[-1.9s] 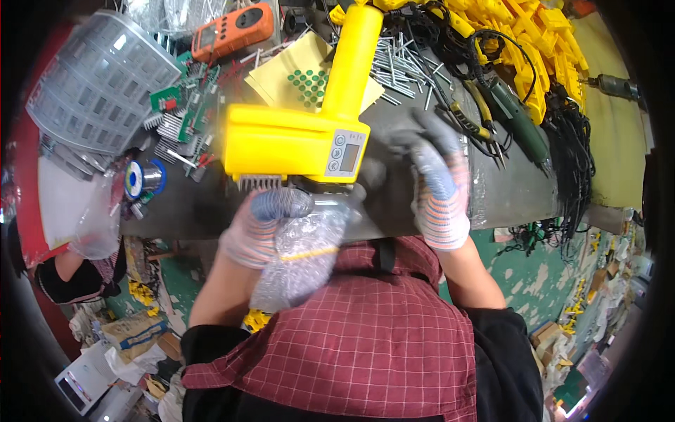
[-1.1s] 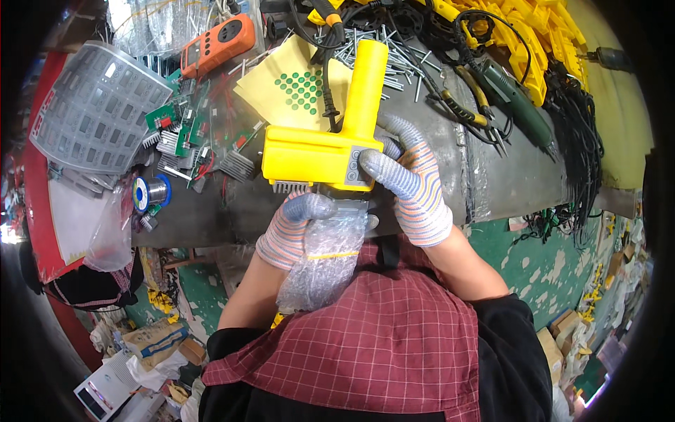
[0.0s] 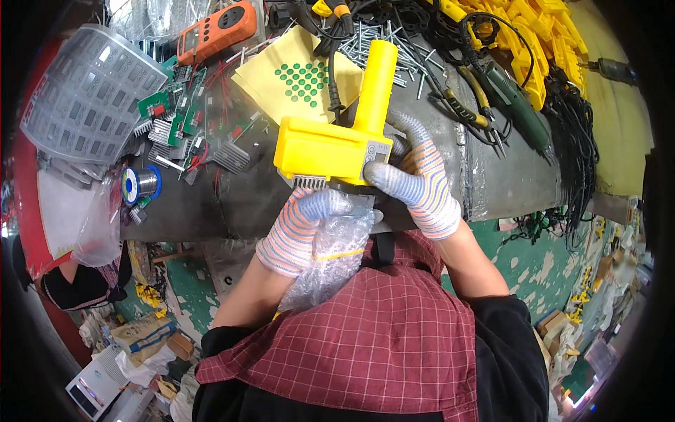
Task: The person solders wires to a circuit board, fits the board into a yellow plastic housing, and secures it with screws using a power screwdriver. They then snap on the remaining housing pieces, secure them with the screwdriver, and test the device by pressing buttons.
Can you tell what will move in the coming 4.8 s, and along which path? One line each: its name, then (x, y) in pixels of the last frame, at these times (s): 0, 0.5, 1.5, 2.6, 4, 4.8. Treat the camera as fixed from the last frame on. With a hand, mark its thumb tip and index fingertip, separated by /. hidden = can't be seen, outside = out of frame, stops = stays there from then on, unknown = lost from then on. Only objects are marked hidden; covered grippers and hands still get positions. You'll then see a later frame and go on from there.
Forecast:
yellow device with bubble-wrapped metal plate: (346, 169) (378, 198) (367, 183) (367, 183) (386, 185) (392, 185)
dark green power screwdriver: (518, 110) (518, 110) (609, 217) (539, 253) (500, 266) (524, 222)
small screw: hidden hidden hidden (391, 212) (372, 208) hidden
left hand: (342, 203)/(361, 174) (351, 201)/(362, 169) (253, 146)/(246, 139) (378, 217)/(387, 202) (364, 204)/(384, 172) (366, 203)/(384, 174)
right hand: (366, 166)/(379, 114) (477, 133)/(483, 106) (632, 188)/(615, 149) (589, 336)/(616, 202) (460, 299)/(484, 213) (496, 277)/(537, 174)

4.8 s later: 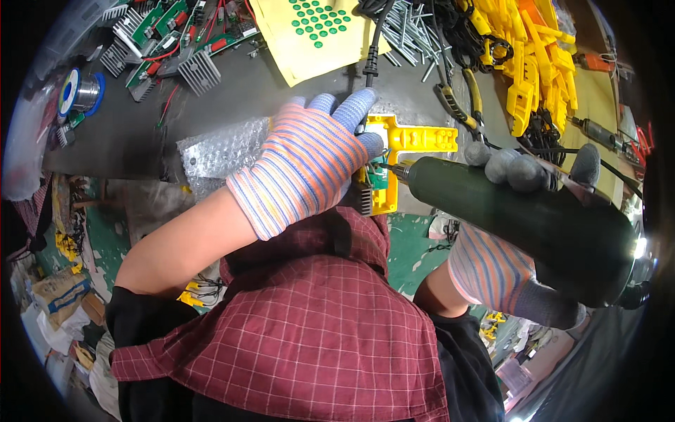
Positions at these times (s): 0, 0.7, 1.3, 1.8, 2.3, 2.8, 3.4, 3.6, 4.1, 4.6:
yellow device with bubble-wrapped metal plate: (374, 156) (378, 153) (373, 150) (359, 150) (365, 148) (327, 142) (330, 138) (329, 137) stops
dark green power screwdriver: (522, 219) (516, 233) (552, 209) (523, 153) (525, 150) (527, 144) stops
black power cord with plug: (377, 16) (377, 16) (377, 16) (377, 16) (395, 6) outside outside outside outside outside
left hand: (338, 170)/(366, 143) (342, 164)/(367, 143) (336, 165)/(377, 132) (324, 178)/(330, 126) (325, 179)/(325, 125) (276, 144)/(282, 121) (295, 181)/(294, 121) (297, 180)/(296, 119) (116, 135)/(120, 120) (104, 119)/(114, 109)
right hand: (516, 262)/(567, 173) (483, 235)/(528, 118) (599, 210)/(574, 167) (518, 133)/(535, 121) outside unknown

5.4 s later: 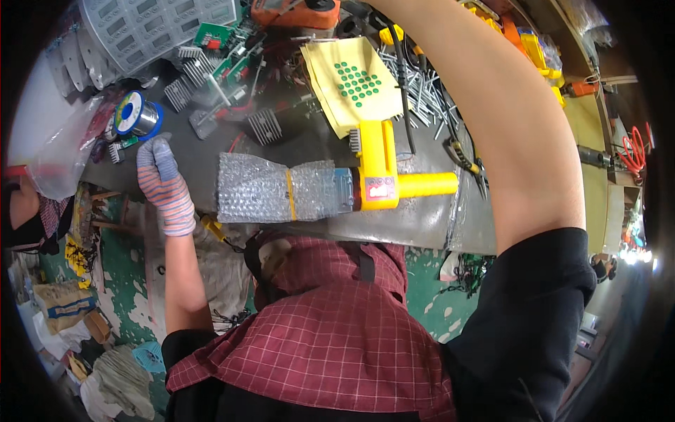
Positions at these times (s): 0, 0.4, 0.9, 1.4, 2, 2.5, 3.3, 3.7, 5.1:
yellow device with bubble-wrapped metal plate: (363, 186) (363, 186) (367, 190) (367, 174) (366, 176) (366, 175) (368, 173) (367, 176) (369, 181)
left hand: (158, 142)/(168, 139) (192, 171)/(192, 158) (351, 221)/(344, 168) (352, 209)/(343, 155) (354, 208)/(341, 153) (354, 206)/(342, 151) (353, 207)/(339, 148) (355, 208)/(341, 149) (351, 205)/(347, 157)
right hand: outside outside outside (415, 191)/(412, 162) (412, 181)/(411, 153) (410, 190)/(403, 161) (403, 193)/(392, 165) (402, 194)/(388, 172) (408, 211)/(401, 189)

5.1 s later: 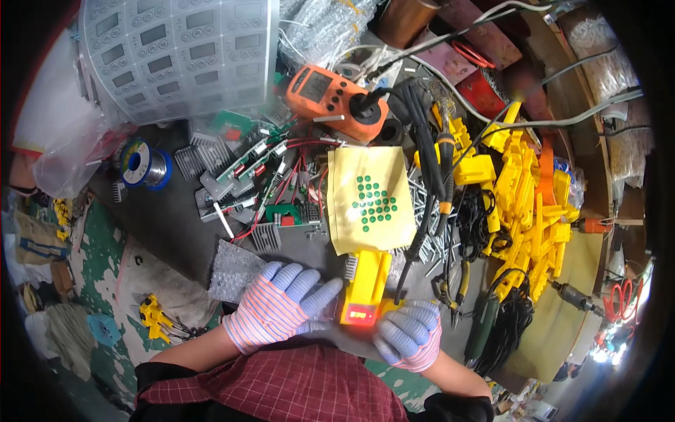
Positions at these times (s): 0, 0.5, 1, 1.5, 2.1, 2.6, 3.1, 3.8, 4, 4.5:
left hand: (326, 321)/(336, 280) (330, 323)/(335, 270) (302, 314)/(323, 269) (303, 317)/(323, 269) (308, 319)/(322, 268) unknown
right hand: (375, 337)/(375, 325) (373, 326)/(368, 305) (374, 324)/(369, 301) (374, 325)/(367, 302) (374, 325)/(368, 300) (374, 326)/(367, 300) (373, 327)/(369, 302) (371, 328)/(361, 303) (373, 329)/(362, 302) (377, 326)/(373, 299)

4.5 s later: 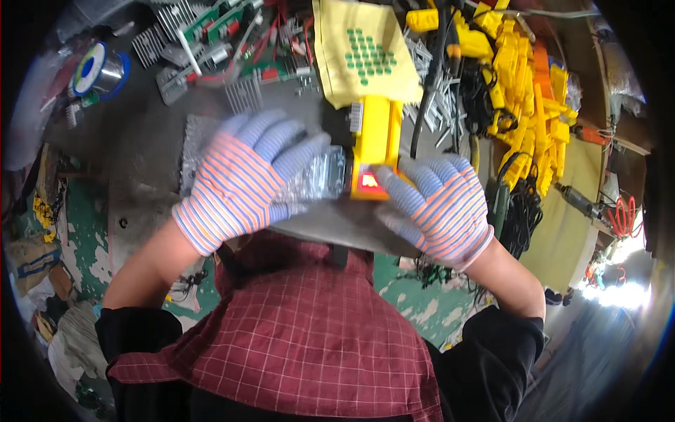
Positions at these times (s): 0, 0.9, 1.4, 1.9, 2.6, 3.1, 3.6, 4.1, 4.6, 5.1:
yellow device with bubble-wrapped metal plate: (359, 172) (344, 174) (314, 199) (311, 183) (329, 203) (336, 204) (313, 183) (315, 181) (314, 183) (314, 176)
black power cord with plug: (441, 44) (534, 127) (457, 237) (427, 221) (432, 222) (424, 213) (463, 232) stops
left hand: (305, 209)/(324, 140) (304, 208)/(307, 142) (287, 216)/(308, 163) (293, 202)/(303, 153) (348, 200)/(376, 183) (362, 206)/(390, 201) (351, 197)/(380, 186) (391, 229)/(389, 194) (389, 239)/(388, 204) (370, 246)/(369, 229)

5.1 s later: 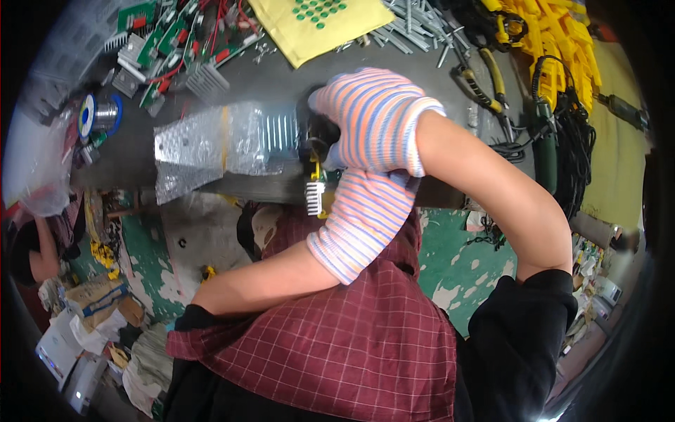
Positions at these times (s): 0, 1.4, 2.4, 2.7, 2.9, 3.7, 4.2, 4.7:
yellow device with bubble-wrapped metal plate: (310, 139) (311, 147) (315, 143) (320, 139) (315, 137) (318, 125) (325, 111) (320, 120)
yellow plastic housing cover: hidden (585, 147) (380, 167) (362, 155) (358, 154) (357, 140) (362, 137) (347, 128)
left hand: (398, 201)/(395, 182) (385, 184)/(401, 144) (397, 234)/(412, 216) (321, 276)/(309, 264) (306, 202)/(290, 180) (330, 202)/(350, 163) (330, 174)/(341, 139) (343, 206)/(340, 185)
right hand: (336, 156)/(340, 125) (565, 117)/(550, 91) (393, 169)/(402, 119) (385, 163)/(387, 121) (381, 158)/(382, 115) (382, 140)/(380, 102) (249, 153)/(269, 60) (270, 40)/(279, 2)

